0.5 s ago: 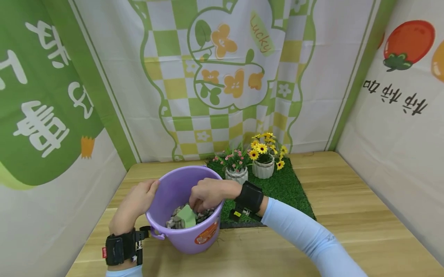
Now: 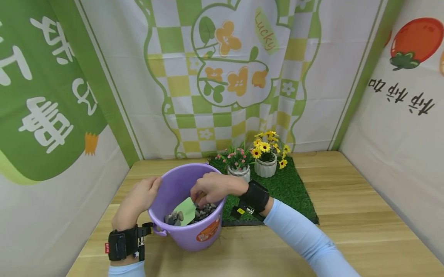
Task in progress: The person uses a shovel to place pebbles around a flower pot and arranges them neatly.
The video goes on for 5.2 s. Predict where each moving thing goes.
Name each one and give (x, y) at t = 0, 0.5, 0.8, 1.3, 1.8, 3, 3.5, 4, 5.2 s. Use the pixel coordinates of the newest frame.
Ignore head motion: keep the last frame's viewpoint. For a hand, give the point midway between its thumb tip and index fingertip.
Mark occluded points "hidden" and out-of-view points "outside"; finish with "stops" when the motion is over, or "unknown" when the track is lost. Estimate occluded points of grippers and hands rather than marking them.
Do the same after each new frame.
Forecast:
small green shovel: (188, 206) (187, 205) (185, 203) (187, 200) (188, 198) (206, 179) (217, 171) (229, 165) (267, 161)
scoopful of pebbles: (173, 218) (171, 214) (170, 210) (171, 205) (172, 202) (190, 180) (202, 173) (215, 165) (254, 158)
right hand: (192, 204) (191, 201) (191, 200) (193, 197) (195, 196) (214, 178) (223, 172) (234, 166) (271, 164)

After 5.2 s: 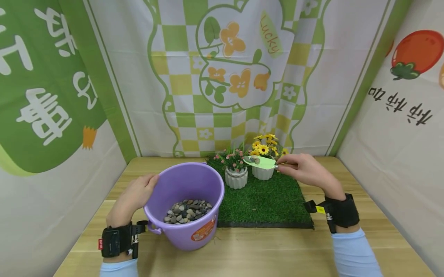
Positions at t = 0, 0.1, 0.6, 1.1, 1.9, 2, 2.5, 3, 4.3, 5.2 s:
small green shovel: (266, 163) (270, 164) (282, 173) (285, 177) (287, 180) (287, 180) (288, 180) (290, 180) (291, 185) (288, 186)
scoopful of pebbles: (253, 160) (258, 160) (270, 170) (273, 175) (275, 176) (275, 176) (277, 177) (279, 177) (272, 180) (272, 180)
right hand: (270, 166) (274, 167) (285, 176) (286, 179) (286, 181) (286, 181) (287, 180) (289, 180) (291, 186) (289, 186)

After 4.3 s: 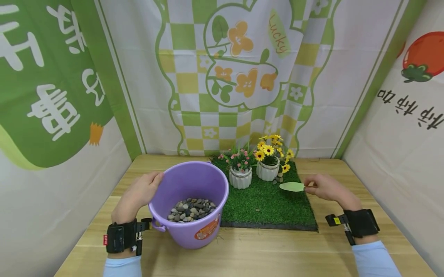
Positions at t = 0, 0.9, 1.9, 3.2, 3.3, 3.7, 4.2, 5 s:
small green shovel: (296, 187) (293, 187) (293, 177) (269, 157) (267, 157) (261, 155) (232, 162) (217, 184)
right hand: (296, 187) (293, 188) (295, 177) (275, 157) (273, 156) (266, 154) (241, 161) (226, 177)

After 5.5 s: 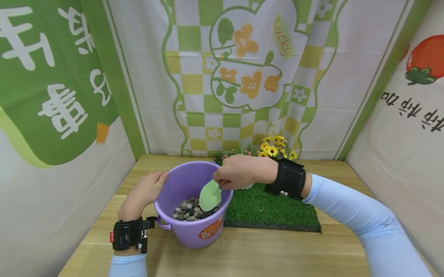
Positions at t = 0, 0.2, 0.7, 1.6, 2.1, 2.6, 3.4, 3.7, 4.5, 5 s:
small green shovel: (212, 193) (212, 195) (218, 200) (221, 202) (221, 203) (221, 202) (207, 204) (206, 204) (195, 212) (195, 212)
right hand: (219, 183) (218, 183) (218, 185) (213, 187) (213, 191) (212, 188) (208, 193) (208, 195) (203, 206) (200, 210)

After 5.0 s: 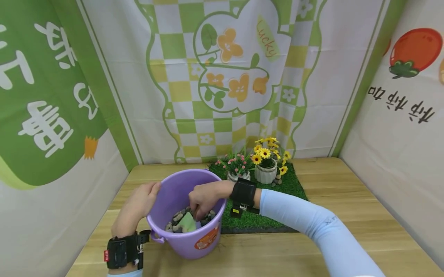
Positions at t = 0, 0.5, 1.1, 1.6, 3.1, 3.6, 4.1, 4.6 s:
small green shovel: (189, 221) (187, 220) (184, 214) (182, 212) (189, 200) (193, 194) (207, 184) (222, 178)
scoopful of pebbles: hidden hidden (171, 224) (168, 221) (172, 206) (176, 199) (192, 187) (206, 180)
right hand: (193, 218) (190, 217) (191, 210) (190, 209) (197, 199) (202, 194) (216, 185) (229, 179)

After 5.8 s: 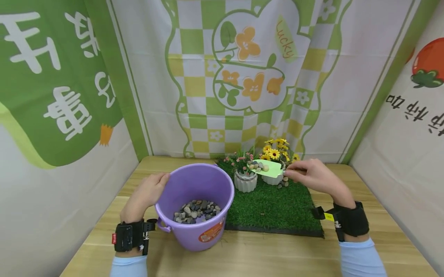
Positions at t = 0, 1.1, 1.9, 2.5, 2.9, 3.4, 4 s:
small green shovel: (273, 169) (283, 180) (282, 183) (281, 185) (280, 188) stops
scoopful of pebbles: (258, 166) (270, 177) (269, 180) (271, 183) stops
right hand: (278, 174) (286, 184) (284, 187) (283, 189) (282, 191) (285, 194) (284, 194)

